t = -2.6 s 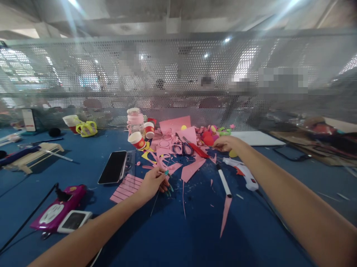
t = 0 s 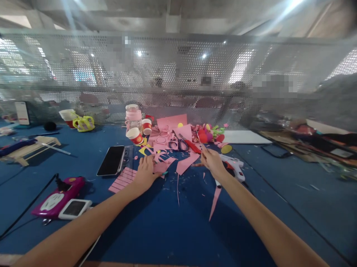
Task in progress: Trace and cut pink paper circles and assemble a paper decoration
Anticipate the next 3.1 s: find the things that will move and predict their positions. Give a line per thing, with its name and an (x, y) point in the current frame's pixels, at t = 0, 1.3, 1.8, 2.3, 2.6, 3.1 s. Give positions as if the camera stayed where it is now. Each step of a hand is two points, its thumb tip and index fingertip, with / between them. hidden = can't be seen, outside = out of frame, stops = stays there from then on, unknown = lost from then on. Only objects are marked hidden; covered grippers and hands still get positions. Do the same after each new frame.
long pink paper piece: (186, 163) (174, 175) (165, 163) (169, 179) (171, 178) (176, 164)
thin pencil: (200, 145) (179, 166) (186, 155) (182, 161) (186, 161) (193, 153)
left hand: (161, 170)/(156, 157) (176, 178)/(170, 163) (171, 170)/(169, 175) (174, 177)/(171, 186) (171, 168)/(174, 182) (170, 170)/(171, 168)
right hand: (201, 145)/(202, 155) (178, 160)/(176, 166) (184, 155)/(181, 162) (179, 159)/(179, 167) (182, 157)/(180, 166) (189, 152)/(187, 158)

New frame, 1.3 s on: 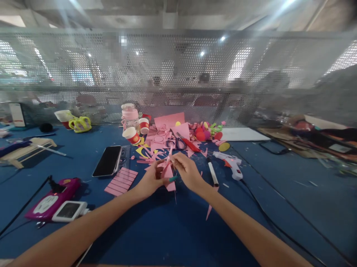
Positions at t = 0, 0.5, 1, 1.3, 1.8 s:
long pink paper piece: (169, 174) (160, 162) (164, 179) (165, 177) (171, 163)
thin pencil: (175, 165) (181, 154) (178, 160) (182, 159) (189, 151)
left hand: (172, 177)/(167, 162) (167, 169)/(165, 174) (170, 176)/(167, 185) (167, 167)/(171, 181) (167, 169)/(168, 166)
right hand: (174, 159)/(172, 165) (179, 153)/(177, 161) (175, 157)/(175, 166) (178, 155)/(176, 165) (185, 150)/(183, 157)

